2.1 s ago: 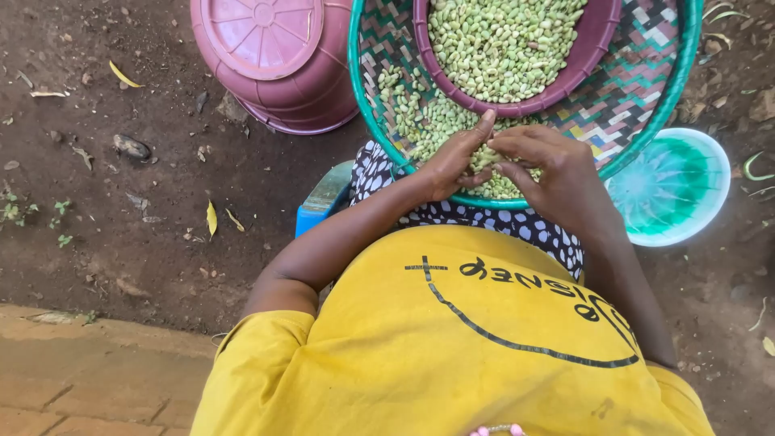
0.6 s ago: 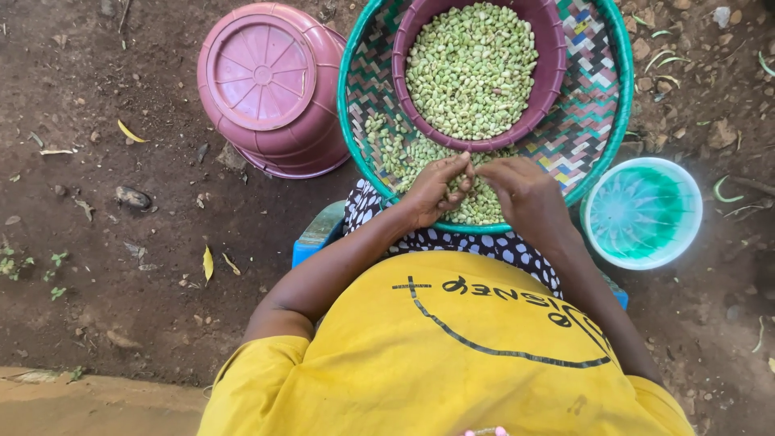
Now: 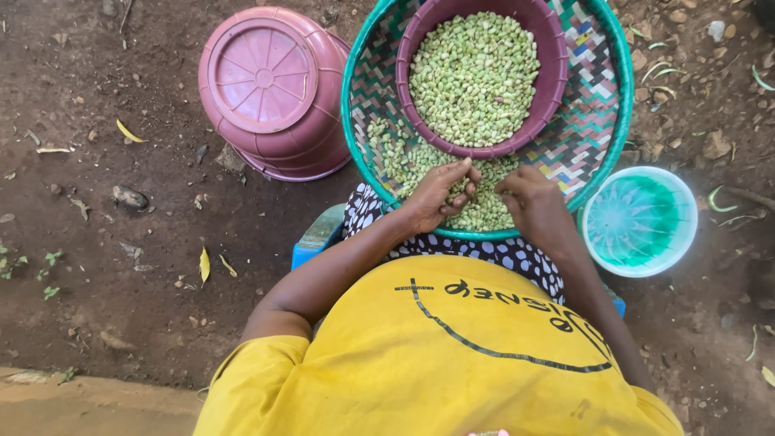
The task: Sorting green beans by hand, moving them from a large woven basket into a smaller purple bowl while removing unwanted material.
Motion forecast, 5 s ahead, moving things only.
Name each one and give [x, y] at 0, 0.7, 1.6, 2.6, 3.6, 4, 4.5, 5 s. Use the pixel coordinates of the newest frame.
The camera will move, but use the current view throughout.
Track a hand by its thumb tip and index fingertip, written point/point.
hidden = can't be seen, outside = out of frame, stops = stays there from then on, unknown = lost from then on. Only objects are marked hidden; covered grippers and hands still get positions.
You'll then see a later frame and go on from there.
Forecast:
handful of green beans: [459, 190] [453, 185] [461, 196] [454, 174] hidden hidden hidden hidden
left hand: [465, 160]/[478, 175] [464, 160]/[468, 176] [477, 166]/[489, 175] [451, 141]/[488, 141] [525, 124]/[544, 84] [482, 79]/[496, 36] [470, 96]/[473, 55] [450, 214]/[440, 157]
right hand: [502, 195]/[499, 193] [504, 201]/[504, 183] [485, 189]/[474, 189] [502, 190]/[503, 178] [501, 197]/[498, 186] [497, 200]/[497, 185] [509, 184]/[511, 166] [494, 211]/[493, 181]

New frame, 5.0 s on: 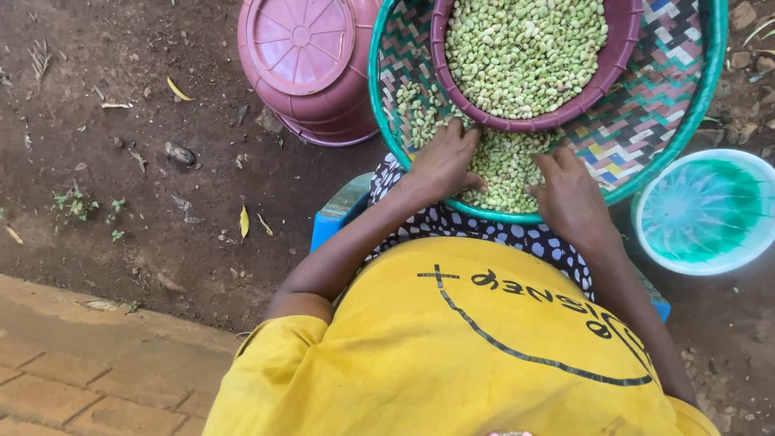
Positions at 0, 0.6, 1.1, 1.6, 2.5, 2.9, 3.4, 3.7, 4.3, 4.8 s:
handful of green beans: hidden [514, 153] [484, 160] [483, 155] [474, 156] [486, 164] [488, 164] [485, 168] [494, 175] [492, 171]
left hand: [481, 194]/[476, 130] [520, 167]/[517, 151] [493, 130]/[502, 150] [476, 123]/[527, 108] [471, 115]/[473, 146] [498, 128]/[504, 155] [502, 129]/[505, 154] [501, 125]/[499, 156] [502, 128]/[524, 159] [507, 133]/[508, 159]
right hand: [530, 194]/[533, 160] [519, 166]/[518, 145] [542, 159]/[524, 154] [516, 191]/[516, 187] [517, 195]/[525, 163] [532, 163]/[534, 153] [526, 167]/[525, 150] [532, 174]/[524, 162] [507, 176]/[501, 169] [521, 194]/[521, 176]

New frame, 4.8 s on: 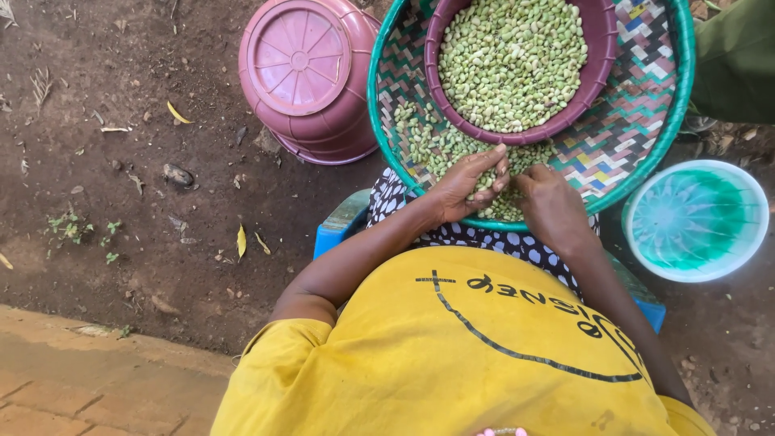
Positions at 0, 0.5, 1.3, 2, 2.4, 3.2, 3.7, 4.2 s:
handful of green beans: [487, 180] [493, 183] [511, 183] [555, 63] hidden hidden hidden hidden
handful of green beans: hidden hidden hidden hidden hidden hidden [505, 169] [485, 183]
left hand: [499, 145]/[501, 169] [498, 141]/[514, 170] [539, 170]/[536, 187] [459, 135]/[466, 138] [461, 145]/[466, 145] [485, 172]/[492, 167] [502, 184]/[503, 160] [491, 142]/[501, 154]
right hand: [515, 202]/[514, 185] [524, 176]/[518, 173] [529, 149]/[508, 159] [624, 21]/[578, 2] [553, 155]/[556, 141] [552, 172]/[545, 166] [507, 184]/[506, 162] [494, 181]/[481, 173]

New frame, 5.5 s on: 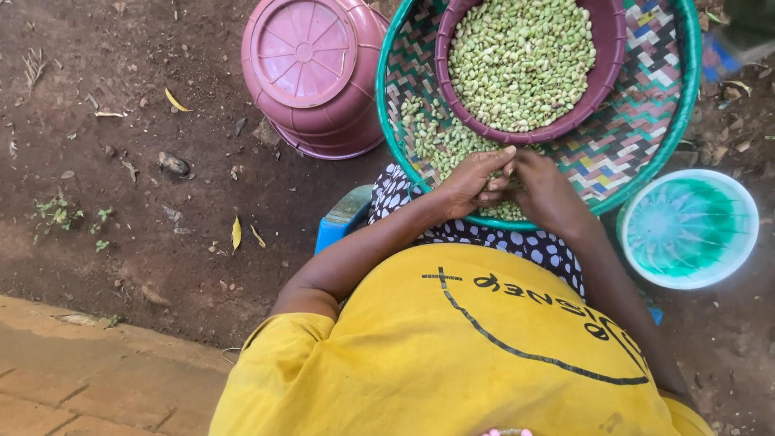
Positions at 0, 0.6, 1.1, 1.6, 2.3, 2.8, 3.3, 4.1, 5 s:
handful of green beans: [495, 178] [498, 183] [492, 181] [494, 181] [491, 179] [492, 176] [508, 169] [547, 164] hidden
left hand: [512, 148]/[510, 171] [505, 137]/[526, 170] [508, 149]/[506, 171] [504, 137]/[519, 166] [508, 147]/[509, 165] [508, 140]/[511, 162] [535, 152]/[534, 170] [470, 118]/[479, 142] [498, 139]/[509, 146]
right hand: [512, 189]/[501, 166] [513, 176]/[505, 173] [528, 203]/[520, 187] [512, 175]/[504, 163] [536, 176]/[531, 173] [535, 169]/[527, 155] [484, 191]/[488, 169] [553, 157]/[544, 140] [496, 180]/[502, 149]

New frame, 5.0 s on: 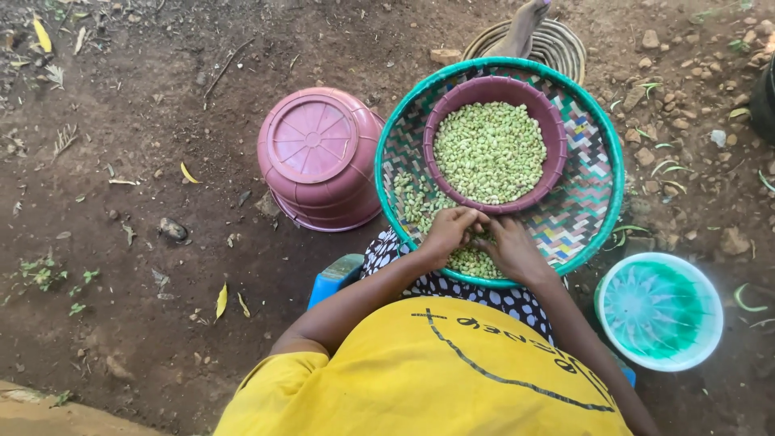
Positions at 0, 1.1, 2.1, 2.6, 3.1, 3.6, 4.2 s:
left hand: [475, 210]/[484, 217] [466, 254]/[465, 226] [478, 212]/[484, 229] [473, 211]/[479, 223] [471, 207]/[480, 223] [480, 217]/[484, 235] [472, 207]/[482, 228]
right hand: [475, 245]/[479, 220] [519, 243]/[514, 239] [511, 227]/[496, 219] [491, 240]/[490, 222] [499, 248]/[497, 242] [508, 231]/[502, 224] [506, 244]/[502, 240]

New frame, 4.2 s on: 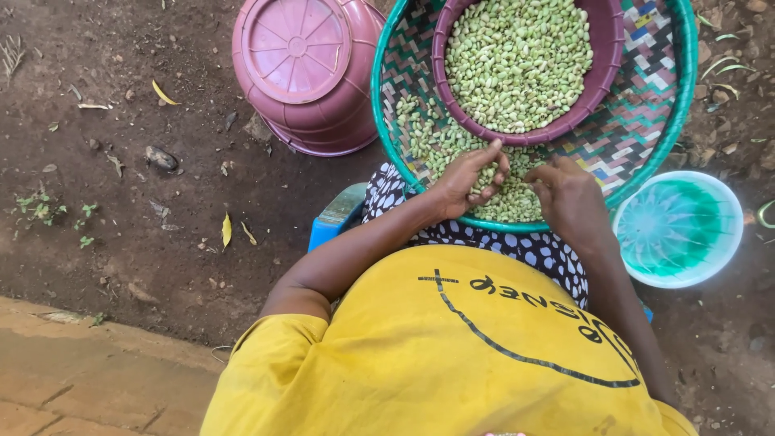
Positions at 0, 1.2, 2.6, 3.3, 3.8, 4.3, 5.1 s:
handful of green beans: [484, 178] [482, 177] [467, 167] [484, 174] [508, 178] [511, 174] hidden
left hand: [494, 141]/[505, 166] [494, 138]/[494, 165] [467, 125]/[479, 147] [489, 134]/[499, 157] [506, 137]/[525, 148] [492, 141]/[510, 102] [458, 133]/[467, 130]
right hand: [532, 185]/[528, 181] [503, 196]/[504, 188] [489, 208]/[487, 200] [515, 156]/[509, 146] [528, 142]/[519, 159] [531, 145]/[509, 130] [628, 39]/[627, 10]

